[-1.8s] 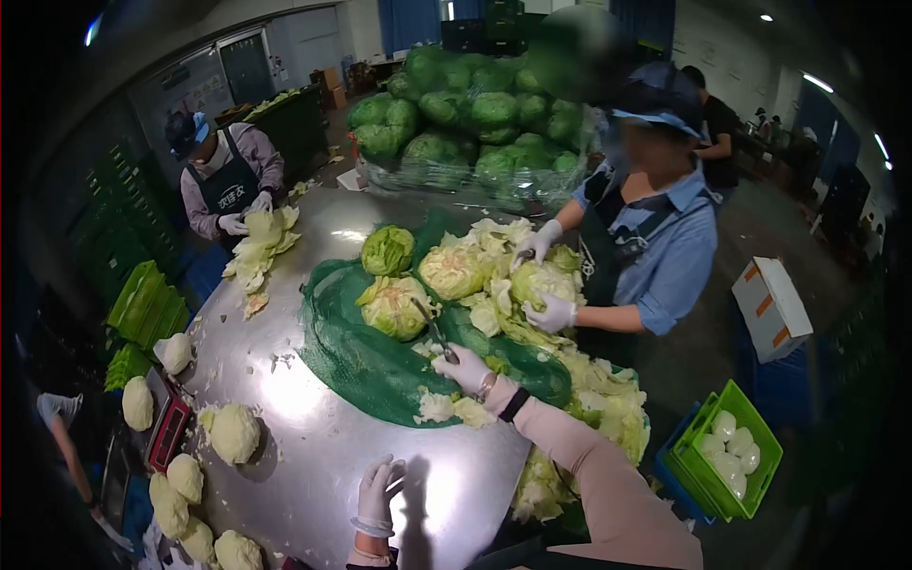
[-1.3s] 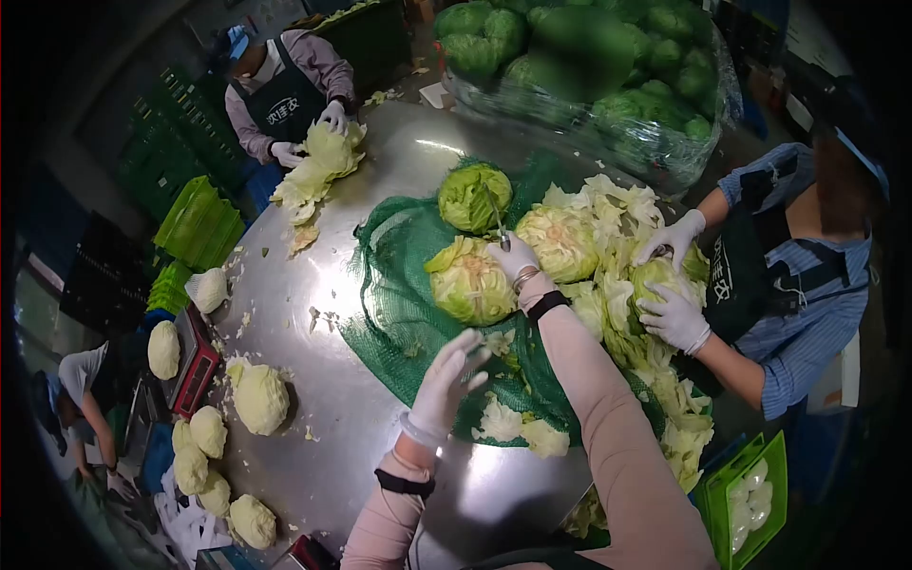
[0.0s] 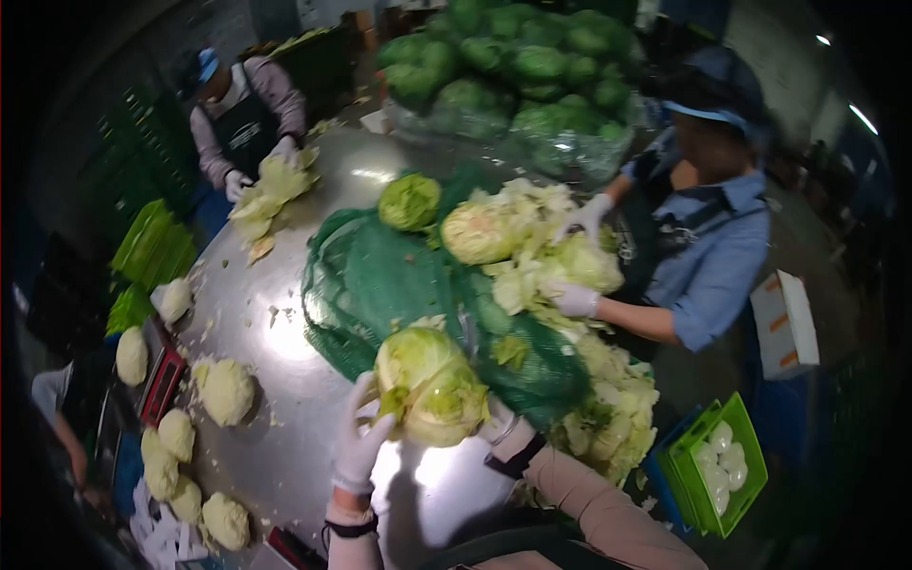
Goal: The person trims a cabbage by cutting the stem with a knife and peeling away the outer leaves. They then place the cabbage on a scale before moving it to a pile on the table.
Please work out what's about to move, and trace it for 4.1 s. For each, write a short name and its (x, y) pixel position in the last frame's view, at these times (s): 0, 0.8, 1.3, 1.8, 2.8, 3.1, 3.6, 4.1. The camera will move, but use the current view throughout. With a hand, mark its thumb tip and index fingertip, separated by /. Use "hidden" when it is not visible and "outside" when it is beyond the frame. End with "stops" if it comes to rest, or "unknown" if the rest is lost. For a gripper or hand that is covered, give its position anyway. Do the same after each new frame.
large cabbage head: (429, 386) (430, 553) (425, 526) (431, 497) (436, 515) (434, 512) (407, 487) (386, 462)
curved knife: (469, 339) (489, 487) (555, 424) (498, 452) (490, 517) (488, 510) hidden hidden
left hand: (392, 419)/(368, 379) (383, 533)/(398, 512) (531, 554)/(529, 523) (379, 511)/(366, 500) (464, 534)/(396, 515) (458, 530)/(391, 507) (455, 505)/(384, 479) (383, 456)/(333, 434)
right hand: (463, 383)/(447, 375) (478, 520)/(463, 504) (545, 456)/(539, 446) (510, 481)/(505, 463) (505, 528)/(502, 517) (504, 519)/(505, 512) (470, 491)/(470, 482) (439, 469)/(438, 462)

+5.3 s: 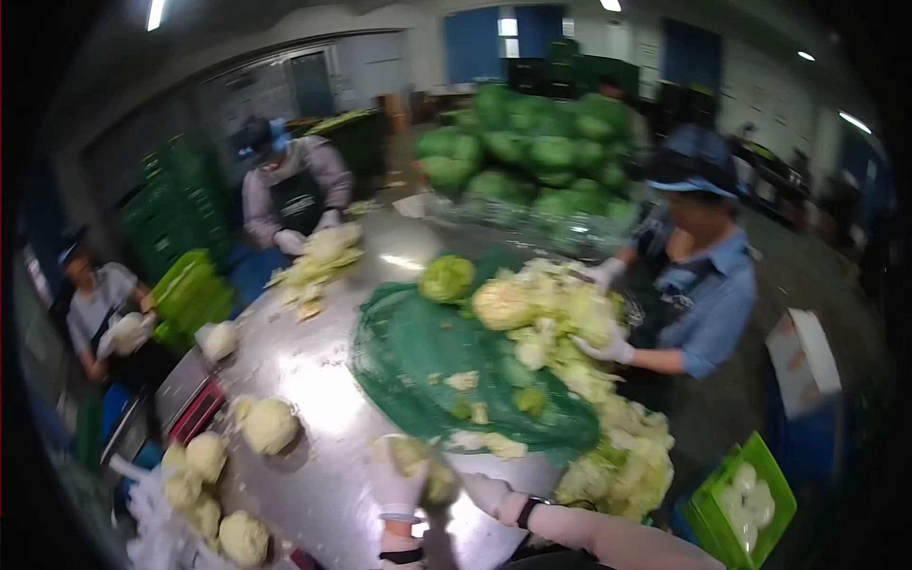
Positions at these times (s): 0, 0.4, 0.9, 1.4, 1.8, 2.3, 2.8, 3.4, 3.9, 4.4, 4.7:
large cabbage head: (418, 472) (404, 467) (424, 496) (437, 505) (448, 505) (461, 511) (459, 515) (468, 524) (471, 522) (476, 534) (479, 536)
curved knife: hidden hidden hidden (523, 416) (468, 472) (450, 464) (431, 500) (473, 447) (485, 476) (489, 508) (538, 479)
cabbage stem end: hidden hidden (442, 481) (511, 430) stops
left hand: (424, 464)/(389, 441) (397, 467)/(362, 446) (433, 513)/(388, 506) (430, 538)/(397, 531) (441, 497)/(410, 481) (454, 509)/(410, 498) (454, 529)/(414, 505) (450, 550)/(418, 544) (465, 521)/(421, 508) (475, 541)/(428, 529) (466, 544)/(428, 530)
right hand: (466, 488)/(464, 482) (460, 484)/(455, 477) (467, 492)/(453, 467) (516, 433)/(518, 406) (457, 484)/(463, 470) (479, 478)/(480, 466) (457, 507)/(435, 484) (464, 458)/(467, 450) (491, 489)/(494, 474) (500, 519)/(497, 498) (529, 485)/(531, 484)

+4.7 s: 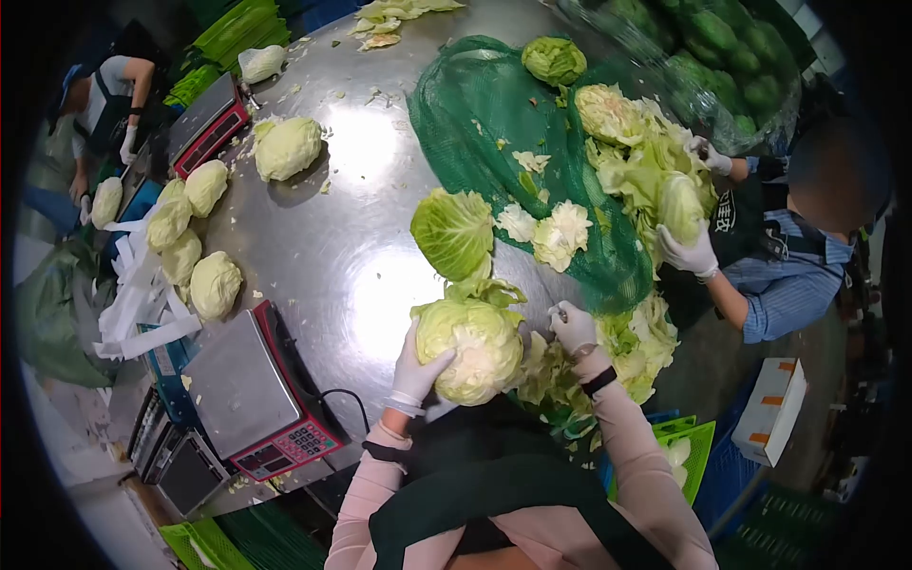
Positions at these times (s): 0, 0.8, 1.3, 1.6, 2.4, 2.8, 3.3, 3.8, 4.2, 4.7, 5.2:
large cabbage head: (469, 349) (466, 346) (461, 351) (466, 351) (468, 347) (480, 344) (493, 332) (494, 331) (490, 334) (504, 331) (481, 334)
curved knife: (559, 313) (508, 321) (546, 293) (522, 365) (517, 366) (507, 357) (528, 333) (582, 309) (561, 294) (534, 276) (555, 276)
left hand: (454, 354)/(418, 318) (431, 369)/(413, 351) (450, 346)/(424, 312) (454, 347)/(419, 320) (448, 361)/(413, 334) (479, 349)/(431, 304) (495, 331)/(443, 291) (487, 336)/(440, 293) (482, 338)/(439, 289) (495, 338)/(448, 294) (450, 341)/(448, 315)
right hand: (547, 316)/(549, 315) (503, 352)/(516, 326) (540, 320)/(543, 306) (527, 379)/(523, 379) (520, 377)/(519, 373) (518, 382)/(523, 381) (535, 357)/(542, 354) (574, 318)/(585, 304) (557, 305)/(566, 298) (525, 300)/(525, 284) (540, 298)/(536, 303)

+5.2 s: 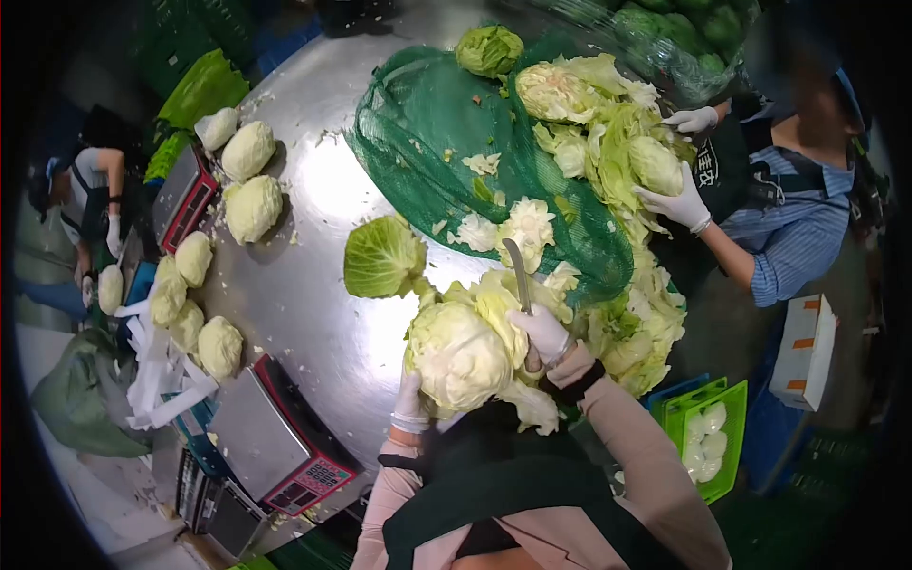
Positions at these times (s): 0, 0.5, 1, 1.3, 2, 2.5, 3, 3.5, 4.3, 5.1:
large cabbage head: (459, 353) (401, 365) (435, 366) (445, 362) (435, 340) (431, 338) (430, 338) (426, 334) (415, 340) (427, 343)
curved knife: (520, 282) (519, 247) (468, 321) (467, 331) (463, 354) (450, 347) (447, 344) (431, 328) (388, 300) (411, 301)
pale cabbage leaf: (510, 316) (477, 326) (504, 302) (504, 302) (504, 302) (504, 302) hidden hidden hidden hidden
left hand: (422, 370)/(423, 341) (368, 359)/(408, 330) (429, 346)/(431, 310) (427, 364)/(389, 338) (426, 354)/(377, 313) (423, 353)/(378, 307) (423, 356)/(382, 308) (415, 347)/(386, 328) (426, 357)/(380, 332) (414, 332)/(390, 303)
right hand: (508, 309)/(505, 314) (504, 284)/(500, 284) (463, 348)/(467, 306) (467, 345)/(476, 316) (494, 361)/(494, 359) (474, 350)/(490, 346) (468, 351)/(488, 337) (452, 327)/(466, 312) (399, 311)/(402, 287) (426, 314)/(428, 284)

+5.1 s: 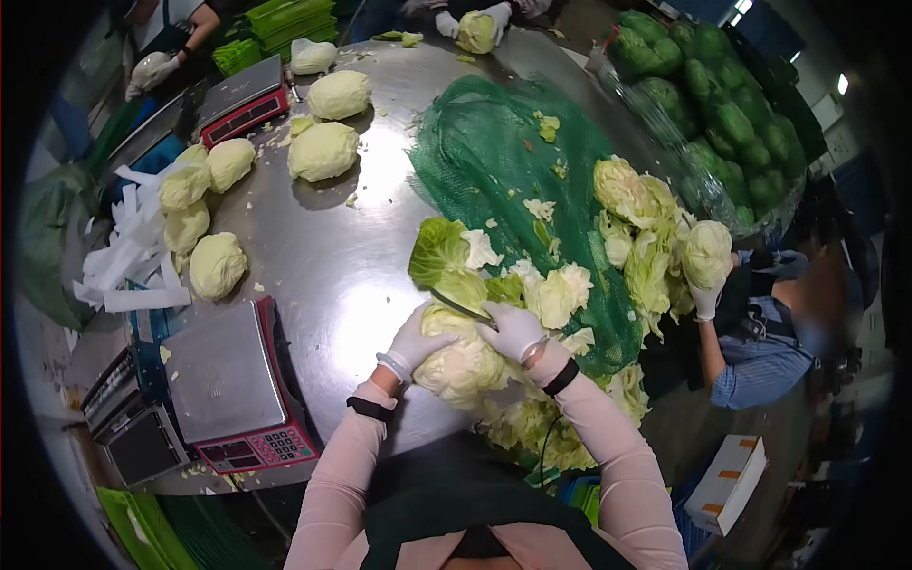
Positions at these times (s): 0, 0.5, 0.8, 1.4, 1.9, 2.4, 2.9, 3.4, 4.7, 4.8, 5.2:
curved knife: (465, 311) (496, 388) (496, 398) (497, 380) (535, 327) (518, 328) (555, 296) (527, 342) (483, 356) (485, 354) (512, 337)
left hand: (458, 339)/(435, 304) (450, 358)/(418, 334) (451, 357)/(417, 336) (449, 354)/(420, 333) (445, 355)/(420, 333) (429, 355)/(417, 339) (412, 340)/(444, 333) (420, 363)/(424, 339) (434, 344)/(411, 319) (434, 343)/(412, 319) (432, 350)/(414, 327)
right hand: (477, 327)/(484, 302) (513, 407)/(510, 412) (510, 414)/(504, 419) (512, 399)/(518, 395) (542, 347)/(533, 358) (501, 364)/(523, 331) (535, 335)/(532, 322) (496, 378)/(516, 342) (496, 380)/(503, 385) (497, 377)/(507, 379) (509, 356)/(508, 360)

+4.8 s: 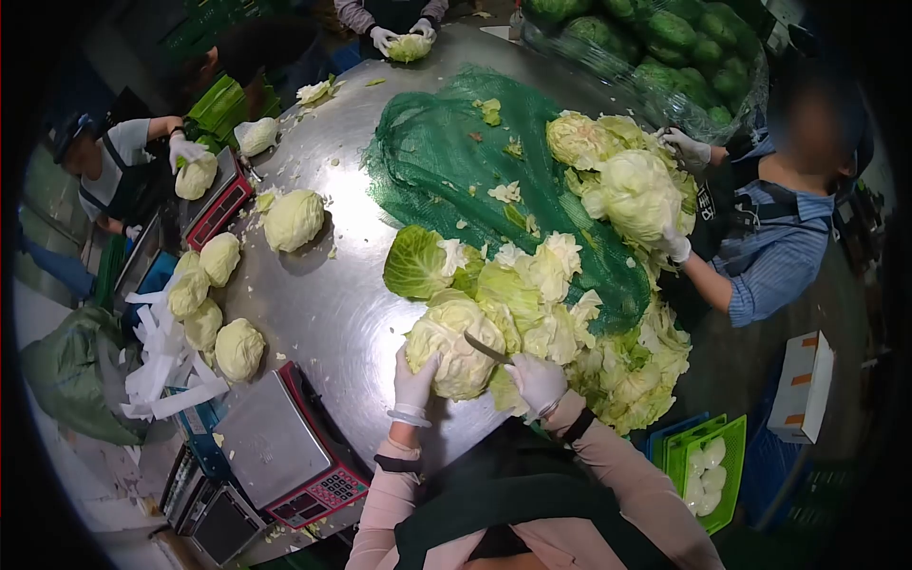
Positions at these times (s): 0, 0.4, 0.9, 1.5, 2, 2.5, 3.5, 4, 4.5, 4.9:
large cabbage head: (455, 346) (459, 350) (471, 362) (493, 371) (457, 397) (435, 416) (434, 417) (464, 358) (472, 360) (454, 369)
curved knife: (489, 351) (512, 325) (543, 308) (504, 332) (518, 318) (527, 319) (542, 321) (516, 346) (533, 330) (517, 331)
pale cabbage leaf: hidden hidden hidden hidden hidden hidden (478, 337) (536, 302) stops
left hand: (437, 356)/(414, 340) (439, 362)/(419, 346) (452, 386)/(426, 350) (479, 392)/(460, 341) (461, 412)/(409, 376) (426, 428)/(385, 407) (408, 428)/(403, 409) (419, 389)/(428, 362) (432, 381)/(443, 354) (410, 393)/(434, 352)
right hand: (506, 368)/(518, 367) (515, 345)/(517, 348) (536, 334)/(527, 331) (525, 351)/(525, 335) (510, 341)/(514, 341) (462, 384)/(462, 363) (531, 347)/(538, 326) (503, 387)/(507, 354) (522, 368)/(521, 338) (505, 373)/(497, 347)

